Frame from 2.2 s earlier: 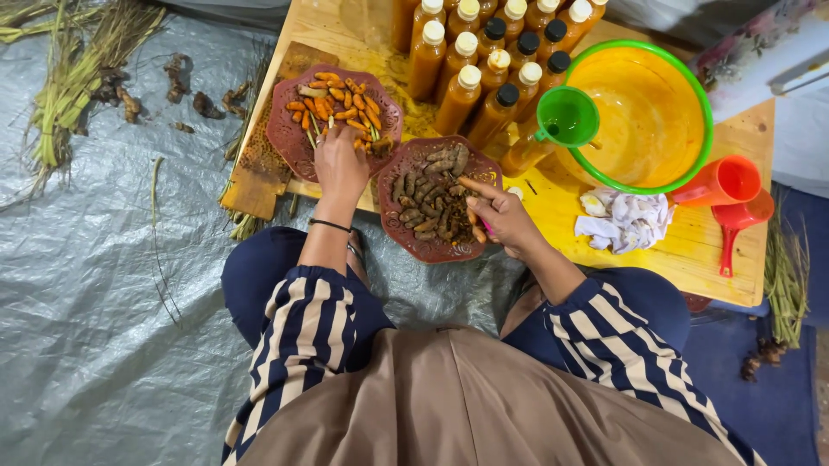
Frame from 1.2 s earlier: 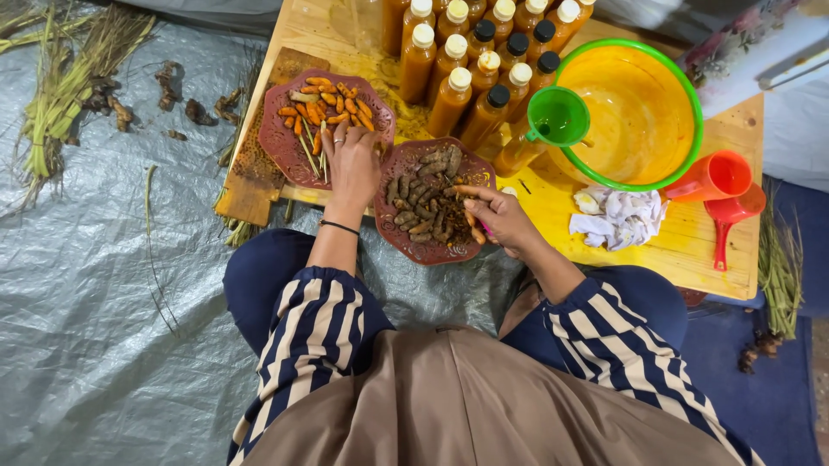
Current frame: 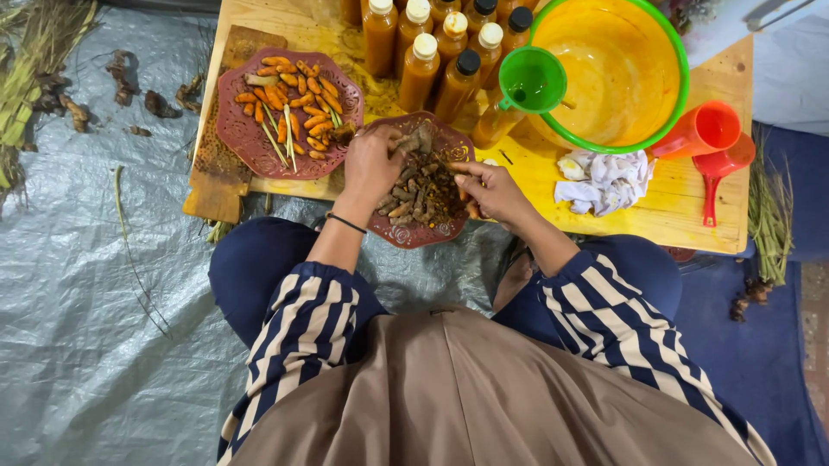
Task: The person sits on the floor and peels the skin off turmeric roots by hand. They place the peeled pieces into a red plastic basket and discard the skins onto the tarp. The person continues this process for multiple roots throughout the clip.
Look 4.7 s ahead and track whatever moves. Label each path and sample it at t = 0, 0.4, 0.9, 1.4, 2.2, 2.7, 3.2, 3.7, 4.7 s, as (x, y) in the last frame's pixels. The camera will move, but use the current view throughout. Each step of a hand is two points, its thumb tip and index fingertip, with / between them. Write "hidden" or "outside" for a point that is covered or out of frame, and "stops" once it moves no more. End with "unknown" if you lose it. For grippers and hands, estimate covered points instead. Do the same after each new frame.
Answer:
small knife with pink handle: (466, 192) (466, 181) (465, 182) (457, 181) (457, 180) (457, 180) (460, 173) (468, 174) (462, 181)
turmeric root: hidden hidden hidden hidden hidden hidden (420, 158) (437, 170) (434, 183)
left hand: (401, 156)/(398, 141) (398, 159)/(402, 145) (402, 148)/(400, 137) (395, 171)/(392, 162) (398, 163)/(395, 149) (408, 166)/(401, 151) (417, 158)/(413, 143) (437, 178)/(429, 167) (422, 194)/(425, 181)
right hand: (461, 180)/(453, 166) (457, 175)/(460, 158) (454, 175)/(453, 159) (451, 179)/(447, 164) (450, 182)/(446, 165) (450, 182)/(446, 167) (451, 178)/(447, 167) (446, 177)/(452, 177) (447, 195)/(454, 195)

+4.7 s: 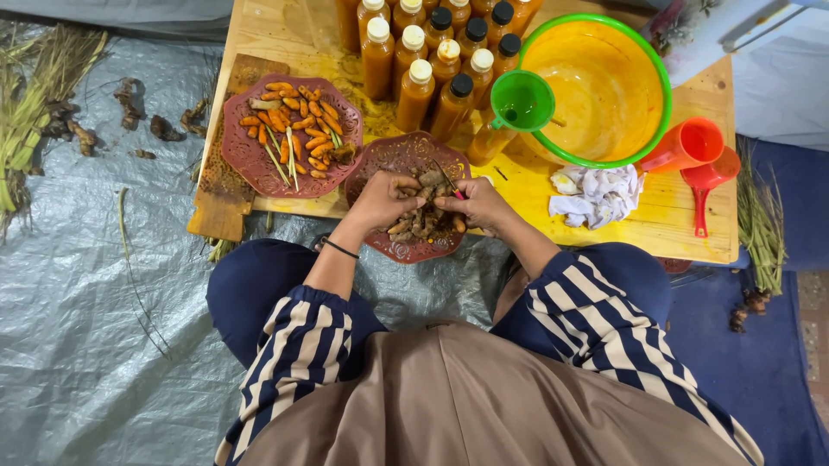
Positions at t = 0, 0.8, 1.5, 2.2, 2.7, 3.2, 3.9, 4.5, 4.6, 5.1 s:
turmeric root: (427, 192) (424, 185) (431, 194) (431, 193) (431, 184) (437, 184) (422, 164) stops
left hand: (416, 203)/(418, 190) (412, 195)/(413, 183) (415, 205)/(422, 191) (414, 204)/(421, 191) (411, 198)/(411, 185) (435, 206)/(435, 183) (418, 171)/(420, 148) (416, 171)/(416, 148) (416, 172)/(415, 148) (415, 166)/(410, 144)
right hand: (441, 203)/(448, 203) (436, 183)/(459, 186) (447, 189)/(444, 185) (446, 188)/(445, 190) (445, 189)/(446, 178) (443, 190)/(447, 180) (451, 196)/(437, 169) stops

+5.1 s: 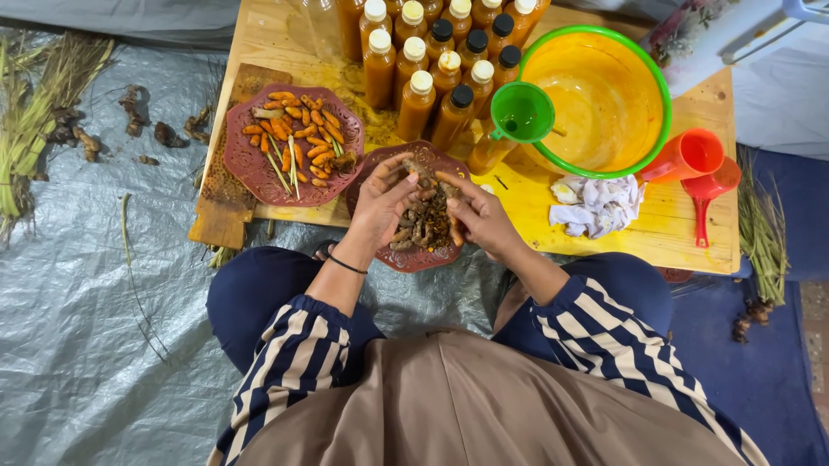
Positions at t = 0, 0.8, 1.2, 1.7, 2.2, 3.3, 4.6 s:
turmeric root: (418, 172) (419, 174) (423, 175) (427, 181) (428, 185) (431, 195) (423, 176)
left hand: (417, 175)/(412, 154) (418, 182)/(412, 158) (423, 185)/(418, 161) (424, 189)/(422, 164) (423, 191)/(423, 167) (425, 199)/(428, 175) (421, 187)/(417, 161)

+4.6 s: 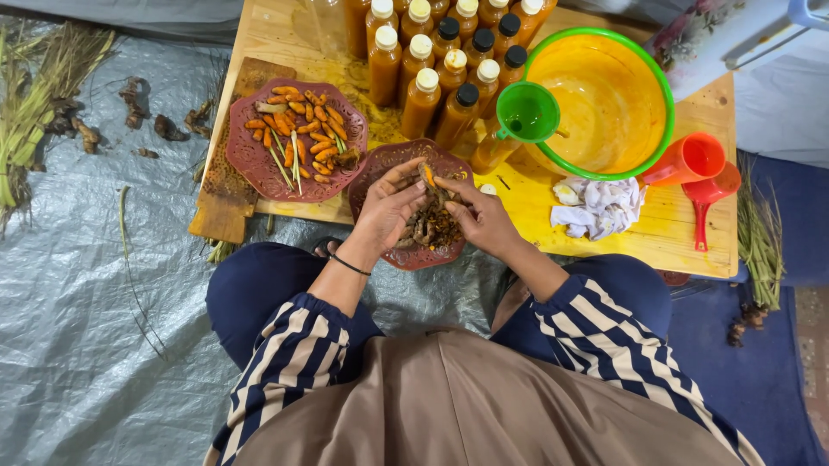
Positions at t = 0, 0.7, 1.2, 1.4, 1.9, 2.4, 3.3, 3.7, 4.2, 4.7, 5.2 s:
turmeric root: (427, 176) (427, 180) (434, 188) (434, 191) (437, 193) (439, 196) (438, 199) (441, 202) (428, 183) stops
left hand: (425, 186)/(422, 161) (421, 183)/(421, 165) (427, 187)/(426, 168) (428, 186)/(428, 166) (433, 191)/(434, 170) (433, 193)/(435, 172) (433, 195)/(436, 173) (434, 201)/(437, 180) (424, 185)/(425, 162) stops

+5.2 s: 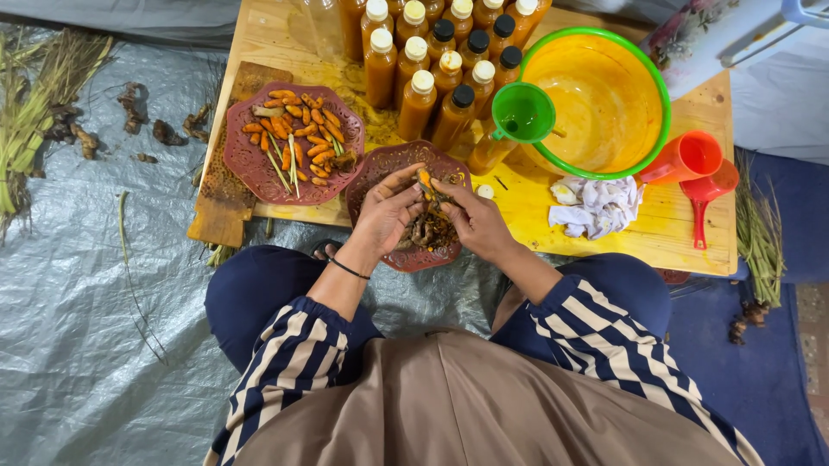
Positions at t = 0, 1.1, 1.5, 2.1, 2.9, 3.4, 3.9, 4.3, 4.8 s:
small knife with pink handle: (438, 199) (443, 194) (445, 193) (445, 191) (459, 186) (440, 199) (440, 196) stops
turmeric root: (425, 181) (430, 190) (432, 191) (434, 195) (438, 196) (421, 178) (426, 182) (429, 186) (431, 193)
left hand: (422, 187)/(421, 164) (428, 190)/(426, 168) (430, 193)/(429, 168) (430, 197)/(431, 172) (432, 199)/(436, 173) (418, 183)/(419, 162) (423, 186)/(423, 165) (424, 188)/(426, 167) (427, 193)/(429, 171)
right hand: (443, 204)/(435, 182) (448, 200)/(438, 184) (450, 194)/(440, 176) (450, 196)/(440, 183) (460, 189)/(453, 175) (449, 209)/(438, 181) (445, 205)/(435, 183) (447, 202)/(439, 174) (454, 201)/(441, 177)

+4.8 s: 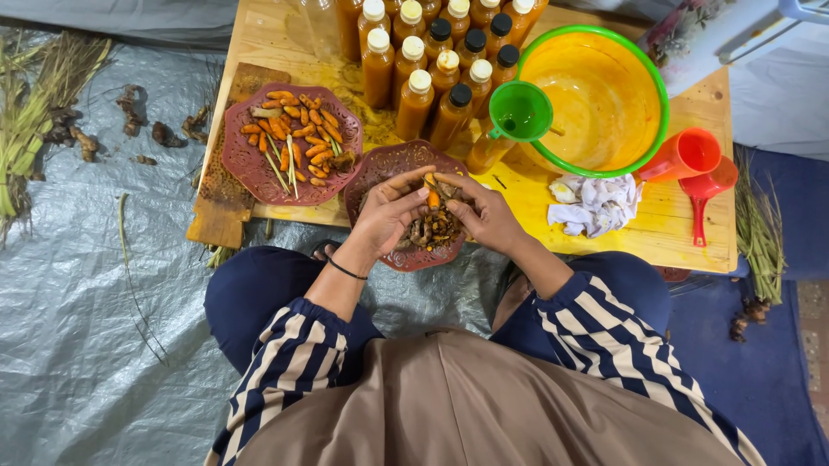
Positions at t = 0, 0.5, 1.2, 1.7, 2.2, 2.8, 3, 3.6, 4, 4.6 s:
turmeric root: (431, 192) (435, 195) (435, 195) (439, 198) (420, 177) (425, 183) (424, 181) (424, 180) (432, 189) (437, 197)

